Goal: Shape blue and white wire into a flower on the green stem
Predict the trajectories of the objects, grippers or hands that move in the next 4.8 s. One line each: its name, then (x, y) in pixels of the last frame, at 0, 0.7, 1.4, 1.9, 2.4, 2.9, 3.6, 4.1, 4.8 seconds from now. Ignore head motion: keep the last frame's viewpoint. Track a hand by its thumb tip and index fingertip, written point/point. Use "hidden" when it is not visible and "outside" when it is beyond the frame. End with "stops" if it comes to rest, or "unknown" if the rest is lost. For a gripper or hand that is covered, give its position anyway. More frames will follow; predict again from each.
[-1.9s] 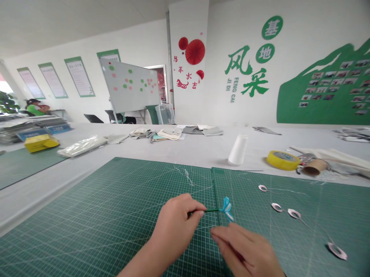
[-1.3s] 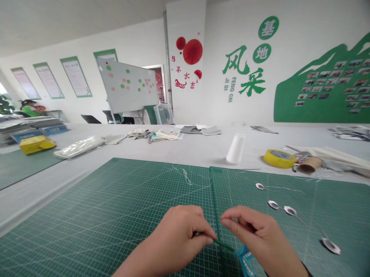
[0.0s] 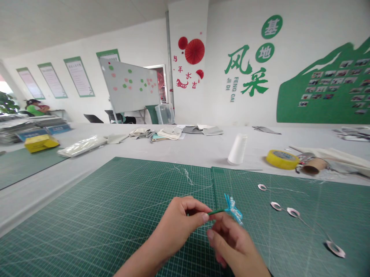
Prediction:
blue and white wire flower on green stem: (225, 210) (232, 224) (248, 268) (238, 225) (219, 205) (224, 229) (245, 254) (241, 242) (230, 231)
left hand: (208, 217)/(215, 215) (208, 223)/(219, 226) (218, 249)/(226, 254) (214, 224)/(220, 224) (199, 207)/(205, 209) (207, 223)/(213, 228) (216, 239)/(226, 241) (213, 234)/(226, 234) (206, 226)/(215, 226)

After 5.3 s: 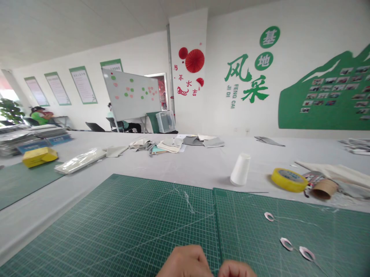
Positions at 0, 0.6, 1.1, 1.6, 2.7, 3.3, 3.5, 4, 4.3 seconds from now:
blue and white wire flower on green stem: (231, 274) (227, 254) (221, 249) (220, 275) outside outside (228, 260) (220, 257) (224, 272)
left hand: outside (205, 260)/(211, 261) (203, 257)/(209, 258) (205, 270)/(215, 274) outside outside (204, 263)/(209, 266) (197, 257)/(205, 261) (201, 265)/(208, 273)

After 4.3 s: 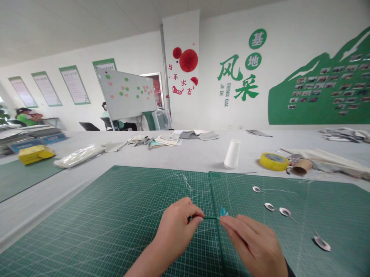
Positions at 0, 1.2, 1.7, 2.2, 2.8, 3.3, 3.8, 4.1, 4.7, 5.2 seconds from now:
blue and white wire flower on green stem: (217, 217) (232, 231) (217, 205) (220, 215) (224, 235) (240, 260) (226, 215) (220, 207) (216, 205) (213, 200)
left hand: (199, 217)/(205, 221) (208, 228)/(212, 229) (201, 212)/(203, 212) (200, 214)/(207, 218) (208, 227)/(214, 234) (216, 243)/(224, 248) (207, 219)/(211, 219) (203, 213)/(209, 212) (200, 212)/(206, 213) (197, 207)/(202, 207)
right hand: (227, 225)/(219, 222) (215, 223)/(220, 232) (212, 229)/(212, 241) (218, 241)/(209, 241) (223, 225)/(218, 227) (222, 221)/(226, 229) (216, 221)/(222, 231) (212, 227)/(219, 237) (212, 237)/(206, 243) (225, 211)/(226, 223)

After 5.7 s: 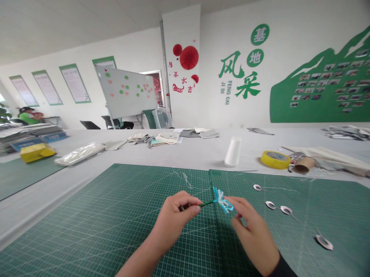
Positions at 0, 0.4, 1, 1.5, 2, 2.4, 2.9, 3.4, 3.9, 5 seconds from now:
blue and white wire flower on green stem: (215, 201) (218, 205) (221, 213) (220, 234) (236, 262) (233, 234) (216, 204) (215, 210) (223, 237) (215, 204)
left hand: (200, 207)/(204, 208) (201, 211)/(208, 210) (203, 214)/(210, 215) (206, 227)/(215, 232) (211, 241)/(222, 246) (208, 230)/(218, 229) (201, 213)/(206, 210) (199, 213)/(207, 212) (205, 227)/(216, 232) (201, 213)/(206, 210)
right hand: (235, 215)/(220, 200) (210, 221)/(203, 209) (218, 231)/(214, 222) (219, 222)/(216, 227) (216, 232)/(222, 240) (215, 229)/(220, 234) (210, 222)/(211, 232) (218, 233)/(212, 229) (222, 220)/(218, 222) (208, 225)/(211, 236)

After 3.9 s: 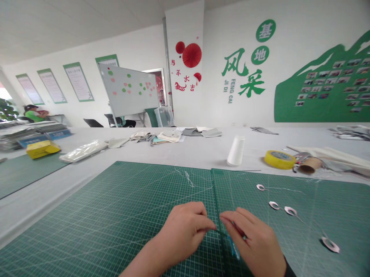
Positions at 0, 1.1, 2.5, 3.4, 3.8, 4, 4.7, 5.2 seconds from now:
blue and white wire flower on green stem: (226, 236) (218, 203) (240, 245) (218, 209) (220, 228) (222, 235) (235, 227) (223, 206)
left hand: (207, 225)/(219, 231) (204, 212)/(209, 209) (215, 238)/(224, 237) (202, 213)/(209, 212) (206, 222)/(218, 228) (207, 228)/(217, 233) (213, 230)/(222, 225) (210, 218)/(214, 213)
right hand: (225, 220)/(221, 221) (211, 224)/(213, 235) (220, 230)/(225, 239) (220, 233)/(213, 230) (225, 224)/(220, 225) (223, 225)/(219, 227) (220, 225)/(226, 232) (220, 218)/(216, 218)

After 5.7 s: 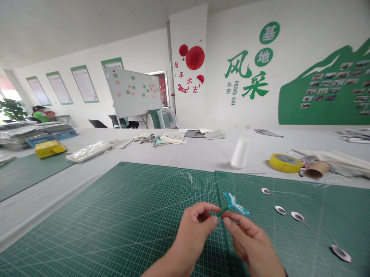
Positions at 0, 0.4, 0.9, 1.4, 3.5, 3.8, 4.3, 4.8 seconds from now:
blue and white wire flower on green stem: (228, 207) (235, 210) (234, 212) (232, 213) (228, 220) (222, 228) (241, 263) (242, 239)
left hand: (220, 220)/(221, 212) (221, 218)/(227, 220) (222, 235)/(228, 238) (223, 240)/(227, 242) (216, 222)/(218, 225) (218, 228)/(222, 231) (227, 248)/(232, 256) (225, 233)/(230, 234)
right hand: (226, 217)/(221, 218) (228, 216)/(227, 220) (231, 216)/(228, 221) (229, 218)/(227, 222) (228, 239)/(223, 233) (230, 229)/(225, 226) (225, 227)/(232, 239) (225, 232)/(230, 240)

